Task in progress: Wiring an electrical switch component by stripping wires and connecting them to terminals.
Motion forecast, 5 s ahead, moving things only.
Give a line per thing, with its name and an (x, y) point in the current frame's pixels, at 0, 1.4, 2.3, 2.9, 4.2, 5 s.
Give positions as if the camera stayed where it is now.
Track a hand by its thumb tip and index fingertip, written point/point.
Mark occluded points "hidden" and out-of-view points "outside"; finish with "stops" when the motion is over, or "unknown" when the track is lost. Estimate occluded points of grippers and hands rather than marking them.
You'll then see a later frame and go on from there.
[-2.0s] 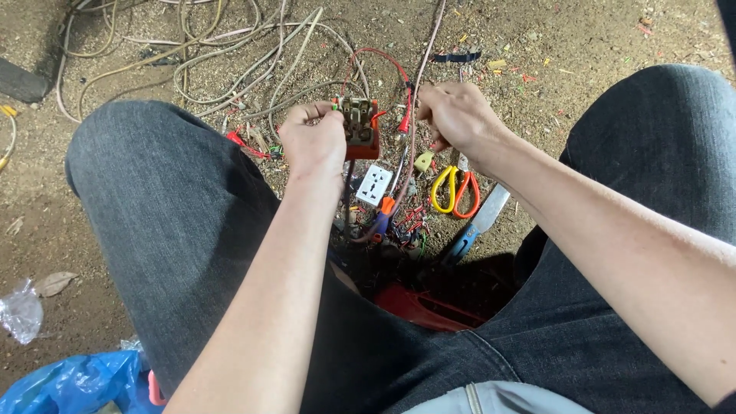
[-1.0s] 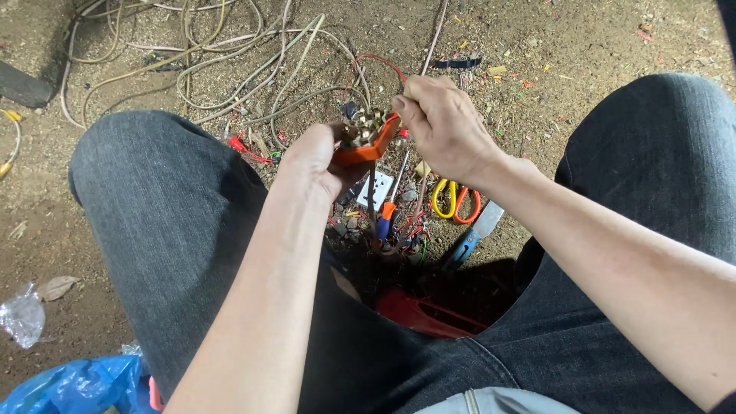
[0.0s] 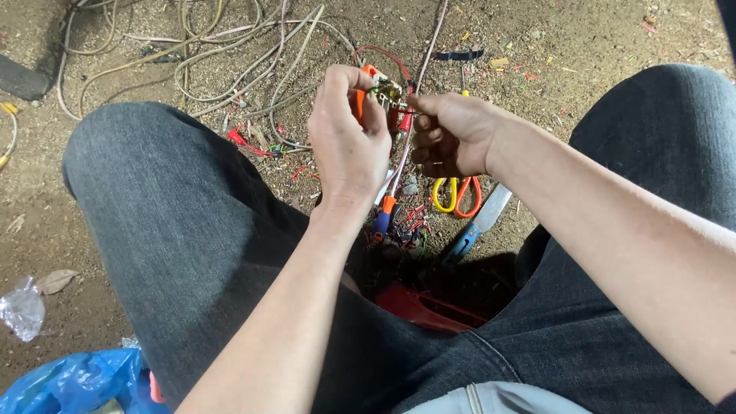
orange electrical socket housing with attached cord: (379, 101) (354, 126) (384, 115) (358, 130) (361, 131) (382, 119)
left hand: (369, 103)/(366, 88) (334, 112)/(343, 114) (356, 104)/(355, 87) (333, 107)/(338, 114) (334, 106)/(342, 111) (359, 104)/(360, 85)
right hand: (411, 92)/(430, 117) (415, 76)/(412, 91) (407, 105)/(416, 120) (403, 93)/(412, 118) (482, 54)/(478, 86) (415, 106)/(419, 132)

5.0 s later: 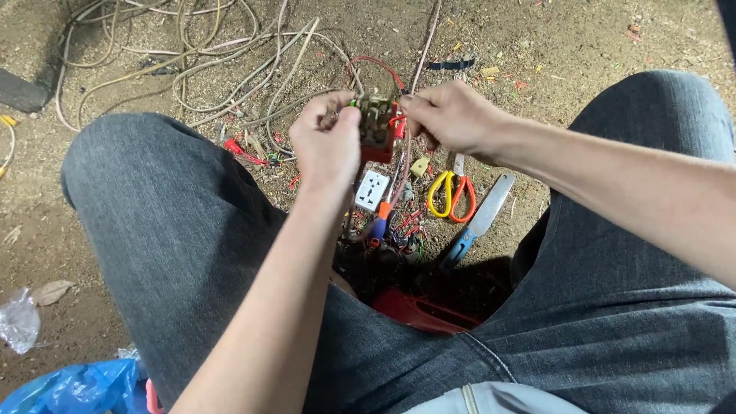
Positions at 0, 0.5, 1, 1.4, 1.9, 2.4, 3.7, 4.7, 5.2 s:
orange electrical socket housing with attached cord: (377, 127) (375, 141) (373, 126) (383, 121) (363, 131) (365, 129) (363, 125) (369, 118) (358, 126)
left hand: (354, 112)/(356, 94) (347, 126)/(361, 131) (348, 114)/(350, 89) (361, 108)/(359, 85) (333, 113)/(348, 114) (340, 109)/(335, 99) (340, 112)/(333, 103) (331, 114)/(349, 129) (326, 111)/(331, 112)
right hand: (410, 113)/(414, 138) (408, 112)/(435, 119) (427, 76)/(427, 133) (405, 120)/(417, 118) (416, 86)/(429, 109) (398, 107)/(404, 120) (393, 110)/(396, 112) (402, 85)/(401, 80) (404, 74)/(408, 122)

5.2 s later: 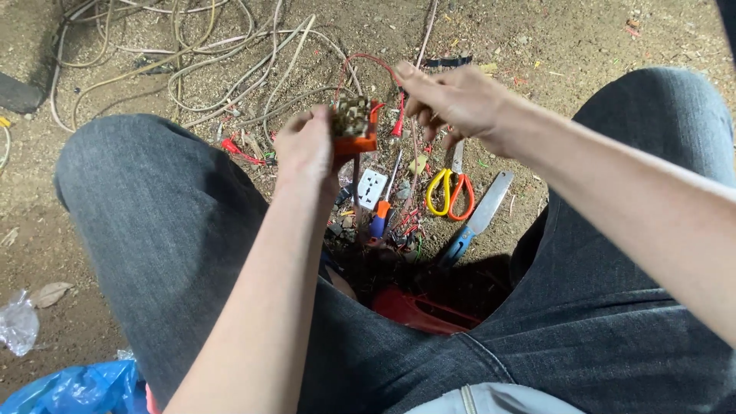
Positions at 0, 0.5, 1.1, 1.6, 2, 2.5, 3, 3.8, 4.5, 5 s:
orange electrical socket housing with attached cord: (354, 124) (358, 119) (352, 121) (357, 118) (357, 113) (359, 111) (361, 106) (372, 110) (370, 116) (374, 100)
left hand: (321, 109)/(326, 110) (328, 105)/(333, 104) (317, 113)/(326, 128) (325, 109)/(347, 130) (331, 100)/(345, 106) (331, 94)/(341, 107) (337, 94)/(341, 80) (348, 104)/(344, 89) (344, 104)/(345, 87) (350, 97)/(342, 77)
right hand: (400, 71)/(405, 120) (393, 88)/(399, 112) (440, 80)/(434, 86) (391, 91)/(382, 80) (387, 89)/(381, 80) (386, 81)/(382, 76) (392, 81)/(389, 77) (400, 88)/(404, 95) (392, 90)/(399, 95) (407, 71)/(405, 64)

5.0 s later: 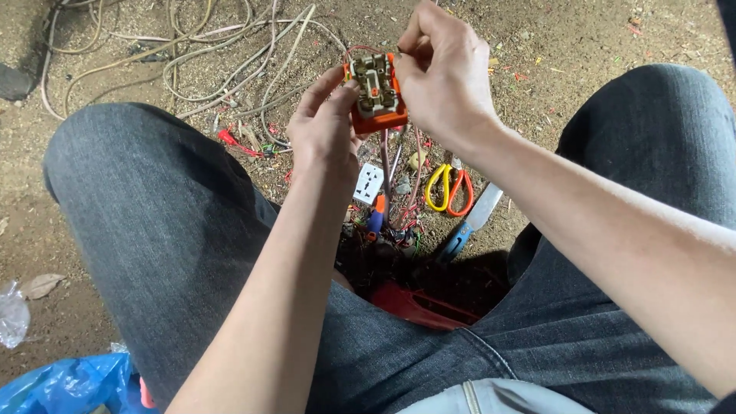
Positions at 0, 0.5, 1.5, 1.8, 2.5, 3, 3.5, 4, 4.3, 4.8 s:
left hand: (350, 88)/(342, 68) (350, 91)/(350, 74) (356, 87)/(360, 83) (354, 88)/(357, 98) (361, 89)/(367, 83) (354, 91)/(359, 90) (361, 89)/(358, 77) (361, 85)/(354, 72) (361, 81)/(355, 69) (354, 79)/(349, 69)
right hand: (409, 62)/(407, 55) (411, 65)/(411, 56) (401, 50)/(396, 57) (408, 54)/(398, 17) (415, 56)/(412, 50) (410, 70)/(408, 64) (415, 70)/(417, 72) (416, 68)/(421, 72) (419, 68)/(426, 73) (410, 79)/(414, 78)

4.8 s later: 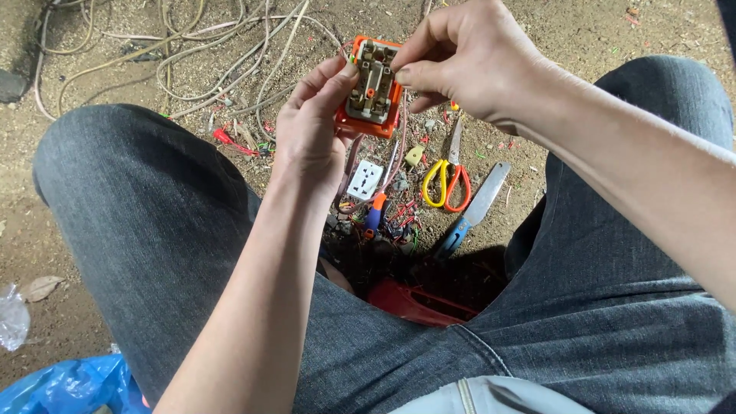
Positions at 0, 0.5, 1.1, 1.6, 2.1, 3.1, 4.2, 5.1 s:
orange electrical socket housing with attached cord: (373, 86) (370, 86) (362, 90) (364, 88) (367, 86) (375, 92) (380, 109) (383, 119)
left hand: (347, 76)/(342, 65) (347, 77)/(350, 70) (340, 82)/(345, 82) (339, 78)/(342, 71) (341, 75)/(336, 67) (352, 83)/(344, 76) (366, 98)/(354, 88) (362, 110)/(369, 96)
right hand: (404, 75)/(409, 74) (401, 63)/(405, 66) (389, 74)/(386, 78) (388, 78)/(389, 75) (391, 79)/(393, 74) (405, 79)/(418, 54) (394, 87)/(386, 77) (404, 107)/(374, 69)

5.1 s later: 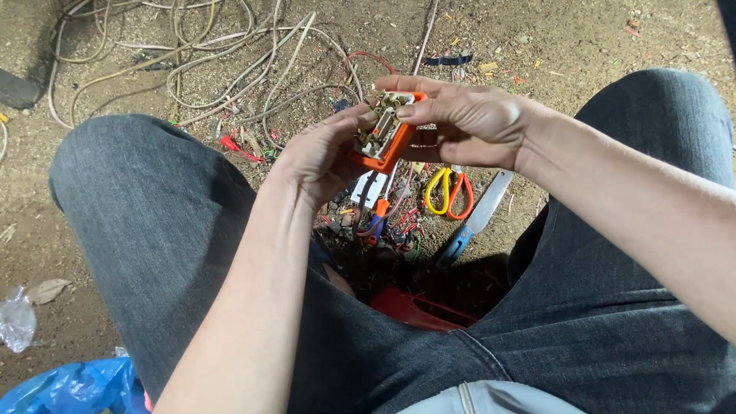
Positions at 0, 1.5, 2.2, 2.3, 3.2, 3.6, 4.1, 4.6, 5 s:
orange electrical socket housing with attached cord: (385, 129) (394, 132) (394, 144) (394, 144) (390, 145) (389, 154) (398, 143) (405, 151) (408, 153)
left hand: (365, 120)/(372, 107) (375, 113)/(374, 110) (375, 125)/(373, 112) (376, 125)/(377, 113) (376, 124)/(368, 119) (364, 129)/(357, 135) (366, 106)/(358, 116) (372, 131)/(374, 122) (371, 132)/(367, 147)
right hand: (406, 118)/(377, 81) (423, 117)/(398, 96) (417, 124)/(396, 111) (416, 123)/(394, 110) (418, 127)/(396, 120) (409, 131)/(388, 117) (417, 122)/(391, 107) (423, 133)/(396, 117) (424, 132)/(397, 116)

